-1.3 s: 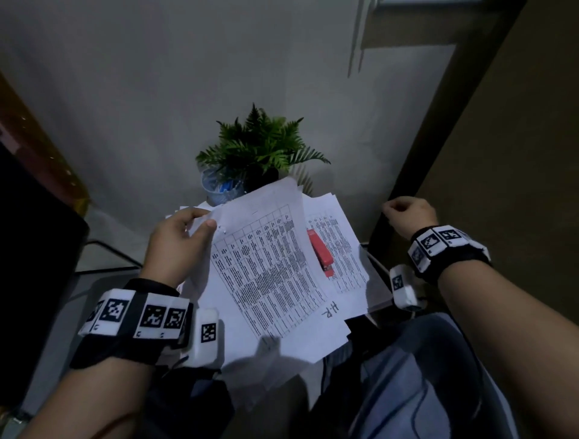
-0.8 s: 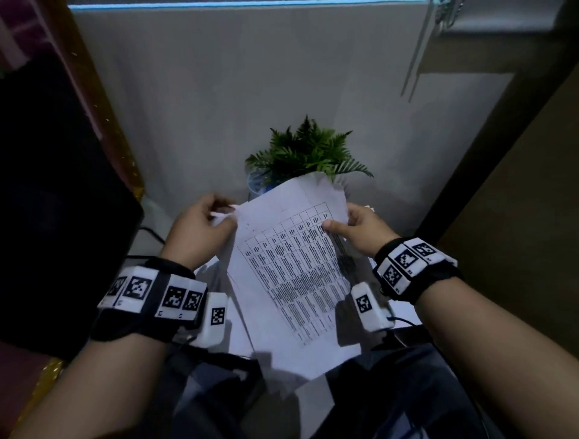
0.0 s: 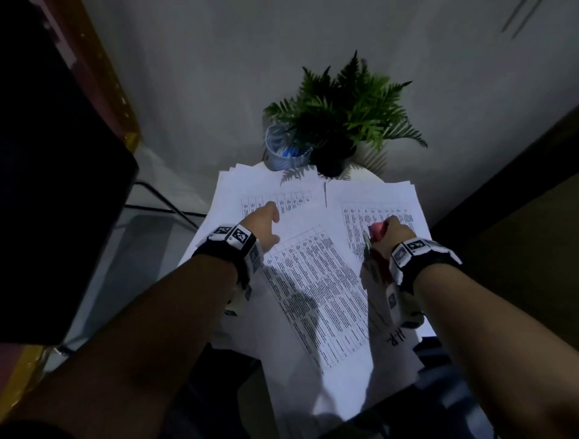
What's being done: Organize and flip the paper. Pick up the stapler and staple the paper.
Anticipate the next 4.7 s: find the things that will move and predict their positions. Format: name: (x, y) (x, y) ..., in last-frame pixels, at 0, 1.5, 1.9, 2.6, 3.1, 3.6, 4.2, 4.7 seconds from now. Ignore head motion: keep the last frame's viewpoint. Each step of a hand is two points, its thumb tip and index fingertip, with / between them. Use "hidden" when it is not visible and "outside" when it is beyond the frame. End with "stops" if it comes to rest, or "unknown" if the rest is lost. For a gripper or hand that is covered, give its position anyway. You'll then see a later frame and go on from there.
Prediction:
red stapler: (378, 237) (297, 231) (300, 228) (310, 230) (392, 233) (404, 243) stops
set of printed sheets marked HR: (317, 299) (318, 313) (314, 311) (318, 307) (320, 301) (302, 286) (316, 301) (312, 307)
left hand: (276, 237)/(275, 222) (273, 251)/(290, 237) (276, 248)/(291, 234) (279, 248)/(287, 235) (281, 252)/(267, 230) (282, 227)/(290, 226) (313, 228)/(305, 246) (309, 217)/(307, 220)
right hand: (370, 237)/(386, 228) (291, 232)/(301, 225) (298, 233)/(303, 223) (308, 234)/(312, 222) (380, 235)/(401, 222) (312, 225)/(312, 228) (324, 234)/(322, 243) (322, 236)/(328, 244)

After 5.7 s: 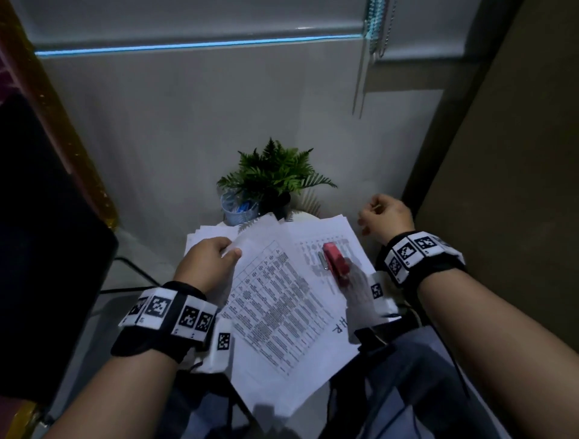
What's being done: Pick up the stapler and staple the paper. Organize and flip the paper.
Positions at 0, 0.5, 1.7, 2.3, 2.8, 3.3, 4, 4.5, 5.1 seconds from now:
set of printed sheets marked HR: (276, 310) (278, 301) (247, 223) (247, 223) (249, 223) (241, 230) (243, 240) (246, 250) (259, 228)
left hand: (237, 244)/(235, 255) (232, 244)/(230, 257) (194, 203)/(195, 200) (205, 215)/(177, 201) (222, 201)/(222, 184) (166, 235)/(130, 226) (170, 252)/(167, 245) (180, 251)/(180, 251) (178, 259)/(182, 250)
right hand: (365, 215)/(366, 216) (424, 222)/(421, 228) (278, 188)/(286, 174) (283, 199)/(288, 185) (271, 195)/(272, 181) (306, 206)/(306, 202) (306, 221)/(308, 222) (310, 218)/(306, 227) (310, 227)/(315, 215)

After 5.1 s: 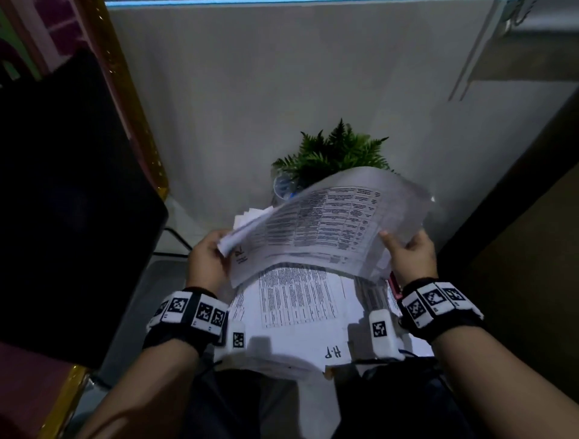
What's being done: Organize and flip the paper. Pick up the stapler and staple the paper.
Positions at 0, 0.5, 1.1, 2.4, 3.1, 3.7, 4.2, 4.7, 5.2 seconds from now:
red stapler: (394, 286) (394, 286) (394, 286) (394, 286) (389, 256) (404, 228) (404, 240) (398, 237) (458, 227)
set of printed sheets marked HR: (321, 226) (306, 223) (300, 249) (304, 287) (300, 286) (304, 291) (300, 298) (295, 304) (286, 246)
left hand: (230, 248)/(235, 238) (227, 257)/(232, 242) (240, 236)/(215, 220) (317, 230)/(324, 215) (312, 233)/(319, 223) (320, 240)/(328, 228) (320, 244)/(330, 232) (335, 252)/(348, 233) (237, 218)/(236, 216)
right hand: (380, 233)/(388, 220) (376, 236)/(377, 227) (359, 236)/(372, 224) (347, 242)/(344, 240) (380, 264)/(400, 261) (386, 205)/(396, 209) (388, 203)/(395, 208) (393, 192)/(374, 210) (456, 183)/(435, 200)

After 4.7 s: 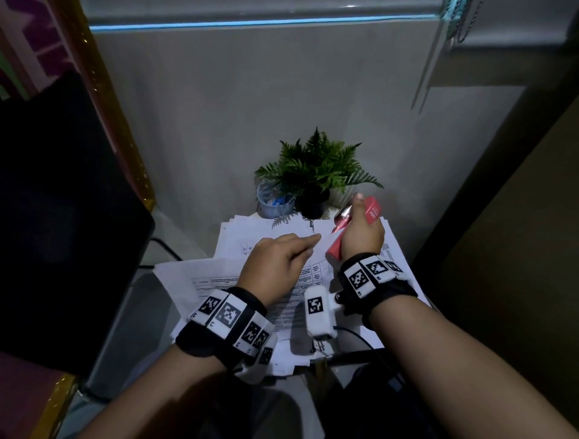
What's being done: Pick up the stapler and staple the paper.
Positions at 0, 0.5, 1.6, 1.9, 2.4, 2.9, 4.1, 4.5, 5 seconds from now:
red stapler: (355, 225) (401, 213) (392, 266) (389, 266) (333, 259) (348, 225) (276, 266) (281, 263) (272, 258)
set of printed sheets marked HR: (276, 299) (263, 243) (383, 277) stops
set of printed sheets with tables: (291, 295) (291, 295) (291, 295) (281, 255) (264, 245) (260, 259) (271, 288) (264, 281) (266, 277)
left hand: (309, 247)/(321, 229) (218, 220)/(217, 219) (255, 276)/(222, 263) (247, 276)/(225, 274) (236, 263)/(231, 264) (241, 239)/(212, 220) (262, 297)/(255, 269) (264, 299)/(259, 262) (265, 299)/(263, 262)
right hand: (360, 191)/(346, 209) (413, 180)/(397, 196) (377, 250)/(390, 264) (376, 242)/(398, 260) (318, 247)/(324, 248) (336, 196)/(336, 210) (272, 274)/(286, 261) (283, 271)/(292, 262) (274, 264)/(283, 258)

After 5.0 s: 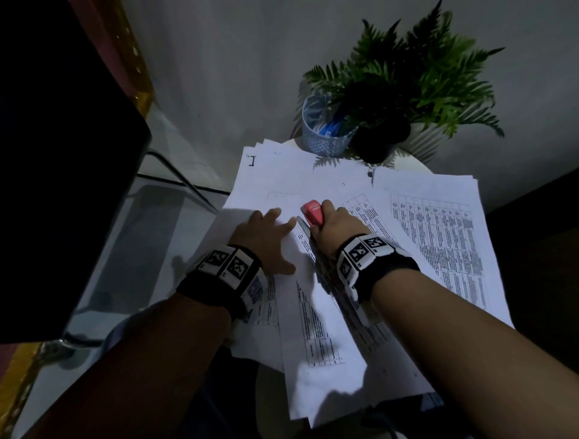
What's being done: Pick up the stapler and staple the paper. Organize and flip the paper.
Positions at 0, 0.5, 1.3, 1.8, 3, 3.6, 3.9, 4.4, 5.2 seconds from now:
red stapler: (314, 215) (309, 211) (313, 211) (329, 218) (492, 267) stops
set of printed sheets with tables: (330, 285) (330, 284) (330, 281) (336, 283) (361, 281) (371, 318) (367, 312) (383, 304) (360, 269)
left hand: (296, 268)/(297, 215) (295, 270)/(297, 220) (296, 269)/(296, 217) (302, 249)/(296, 216) (340, 224)/(322, 211) (373, 261)/(368, 258) (354, 254)/(349, 233) (313, 227)/(314, 212) (288, 208)/(287, 194)
right hand: (312, 222)/(324, 214) (302, 217)/(320, 210) (308, 218)/(321, 211) (326, 227)/(336, 216) (353, 214)/(357, 227) (377, 270)/(385, 282) (397, 245)/(395, 265) outside (487, 236)/(485, 240)

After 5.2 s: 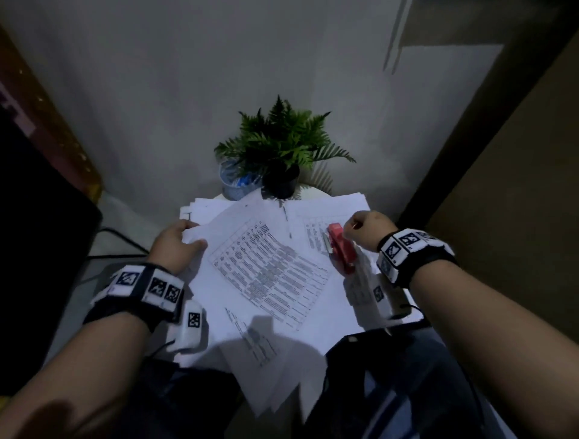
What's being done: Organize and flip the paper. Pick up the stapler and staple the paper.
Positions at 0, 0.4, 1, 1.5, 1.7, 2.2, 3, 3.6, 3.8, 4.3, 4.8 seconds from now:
red stapler: (342, 247) (323, 234) (243, 242) (227, 238) (226, 236) (229, 235) (306, 231) (333, 238) stops
set of printed sheets with tables: (269, 274) (261, 282) (262, 287) (262, 292) (263, 292) (261, 290) (270, 283) (241, 269) (243, 268) (248, 289) (249, 286)
left hand: (204, 241)/(202, 232) (193, 267)/(194, 241) (222, 285)/(222, 250) (223, 289)/(225, 252) (224, 288)/(227, 250) (222, 285)/(227, 249) (218, 270)/(199, 250) (195, 251)/(206, 239) (206, 253)/(217, 237) (216, 244)/(214, 241) (227, 236)/(228, 236)
right hand: (348, 228)/(349, 231) (325, 236)/(341, 225) (247, 247)/(252, 228) (231, 246)/(237, 232) (230, 243)/(236, 231) (232, 243)/(237, 232) (307, 239)/(314, 229) (258, 232)/(260, 236) (231, 224)/(237, 238) (250, 242)/(249, 246) (243, 241)/(243, 245)

